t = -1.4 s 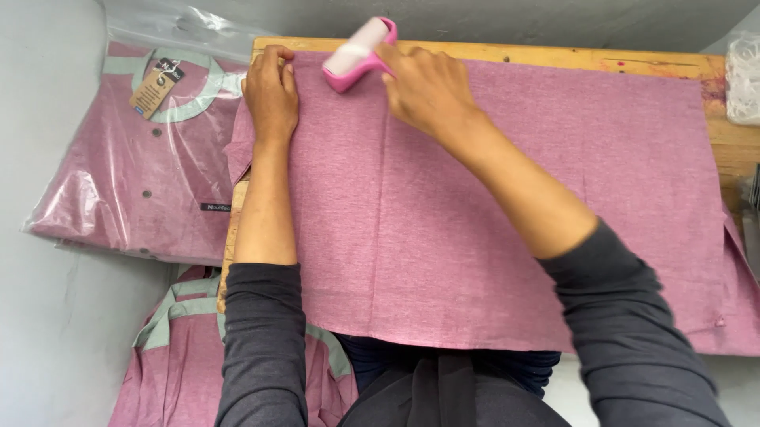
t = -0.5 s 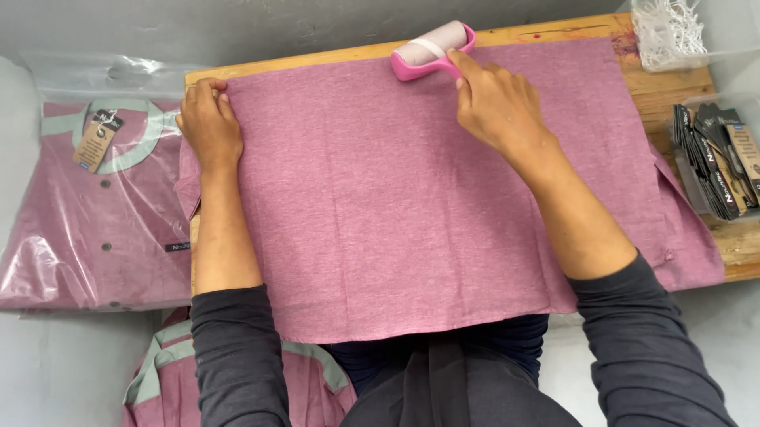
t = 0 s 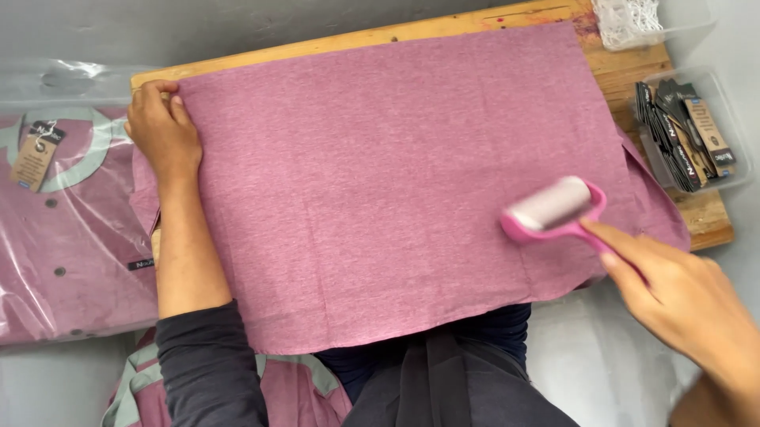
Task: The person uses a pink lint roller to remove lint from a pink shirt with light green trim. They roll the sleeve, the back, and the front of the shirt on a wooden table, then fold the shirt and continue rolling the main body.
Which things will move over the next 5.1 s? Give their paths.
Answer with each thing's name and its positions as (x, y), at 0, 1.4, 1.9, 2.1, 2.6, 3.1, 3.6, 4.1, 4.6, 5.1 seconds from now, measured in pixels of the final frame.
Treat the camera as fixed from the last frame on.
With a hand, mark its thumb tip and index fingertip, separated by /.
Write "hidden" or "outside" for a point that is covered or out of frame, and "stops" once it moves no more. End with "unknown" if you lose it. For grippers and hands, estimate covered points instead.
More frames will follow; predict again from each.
pink lint roller: (555, 211) (537, 20) (618, 231) (595, 230) (492, 184) (489, 216) (201, 221) (409, 239) (215, 274) (405, 274)
left hand: (172, 103)/(174, 92) (172, 108)/(177, 94) (166, 105)/(176, 92) (167, 103)/(176, 90) (166, 106)/(177, 93) (141, 227)/(130, 198) (223, 319)/(184, 318) (186, 323)/(192, 327) (199, 319)/(189, 330) (163, 338)/(190, 327)
right hand: (609, 263)/(584, 221) (551, 47)/(544, 32) (671, 291)/(655, 244) (659, 288)/(635, 244) (537, 225)/(518, 193) (555, 244)/(524, 209) (236, 231)/(218, 221) (465, 250)/(445, 243) (268, 283)/(240, 270) (467, 287)/(427, 268)

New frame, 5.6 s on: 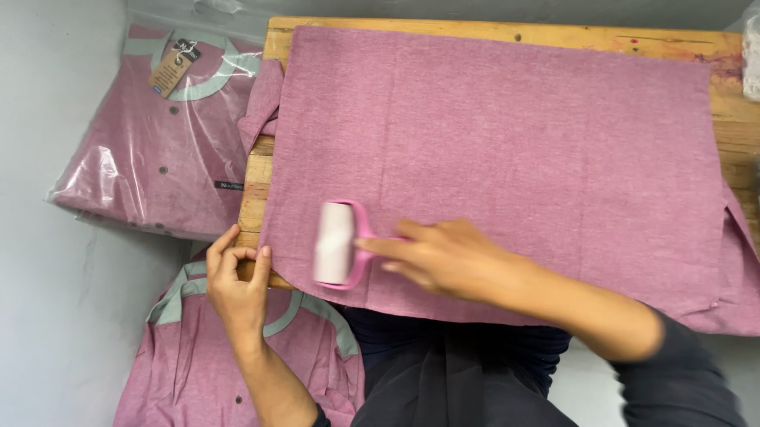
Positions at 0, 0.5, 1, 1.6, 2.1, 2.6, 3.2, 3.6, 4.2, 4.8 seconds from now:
pink lint roller: (341, 244) (391, 136) (394, 136) (357, 57) (572, 95) (433, 126) (646, 181) (546, 131) (613, 246) (614, 51)
left hand: (267, 250)/(256, 259) (308, 222)/(292, 201) (310, 231)/(293, 204) (300, 50)/(291, 28) (300, 54)/(305, 34) (301, 52)/(308, 39) (294, 51)/(304, 39) stops
right hand: (390, 270)/(364, 250) (425, 155)/(412, 144) (436, 160)/(417, 146) (382, 64)/(369, 51) (628, 103)/(616, 85) (478, 131)/(455, 120) (719, 205)/(694, 178) (566, 174)/(563, 139) (653, 309)/(639, 259) (618, 91)/(623, 61)

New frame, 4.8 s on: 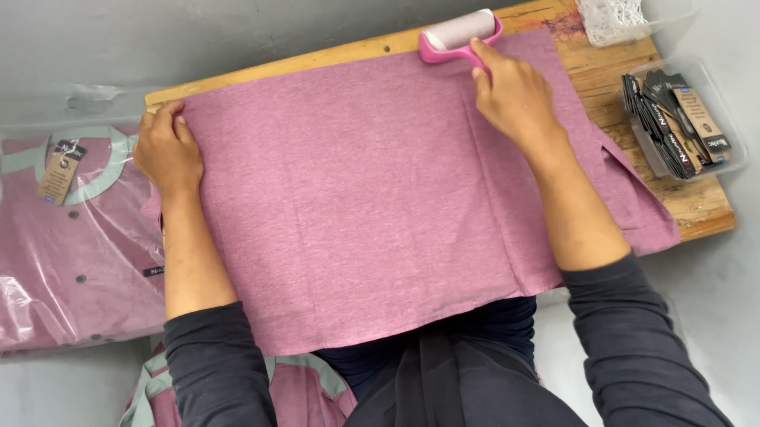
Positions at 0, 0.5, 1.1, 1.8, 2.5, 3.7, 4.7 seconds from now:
pink lint roller: (462, 37) (584, 210) (525, 51) (412, 155) (428, 239) (235, 302) (216, 155)
left hand: (177, 121)/(181, 105) (173, 121)/(178, 104) (173, 123)/(176, 106) (172, 127)/(178, 105) (167, 124)/(177, 104) (178, 317)/(156, 304) (208, 307)/(212, 278)
right hand: (478, 70)/(474, 42) (622, 267)/(610, 222) (541, 83)/(534, 53) (459, 180)/(441, 158) (487, 240)/(459, 233) (283, 305)/(253, 299) (255, 171)/(232, 159)

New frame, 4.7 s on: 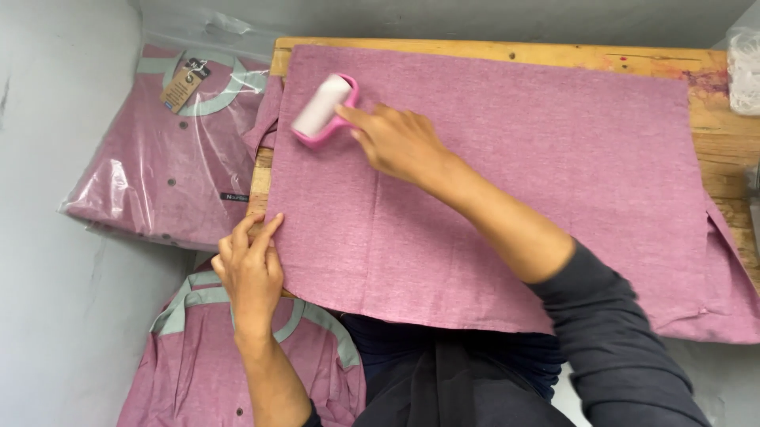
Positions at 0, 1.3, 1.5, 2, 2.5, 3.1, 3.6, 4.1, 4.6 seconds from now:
pink lint roller: (327, 109) (536, 99) (638, 124) (333, 149) (628, 176) (538, 78) (662, 287) (644, 67) (690, 279)
left hand: (270, 245)/(283, 220) (290, 68)/(299, 54) (290, 65)/(300, 56) (288, 85)/(291, 56) (288, 82)/(296, 62) (284, 85)/(299, 68) stops
right hand: (356, 135)/(338, 117) (587, 114)/(572, 95) (699, 128)/(683, 109) (370, 150)/(352, 137) (697, 198)/(674, 170) (557, 123)/(556, 88) (709, 368)/(701, 314) (654, 96)/(652, 74) (747, 348)/(738, 300)

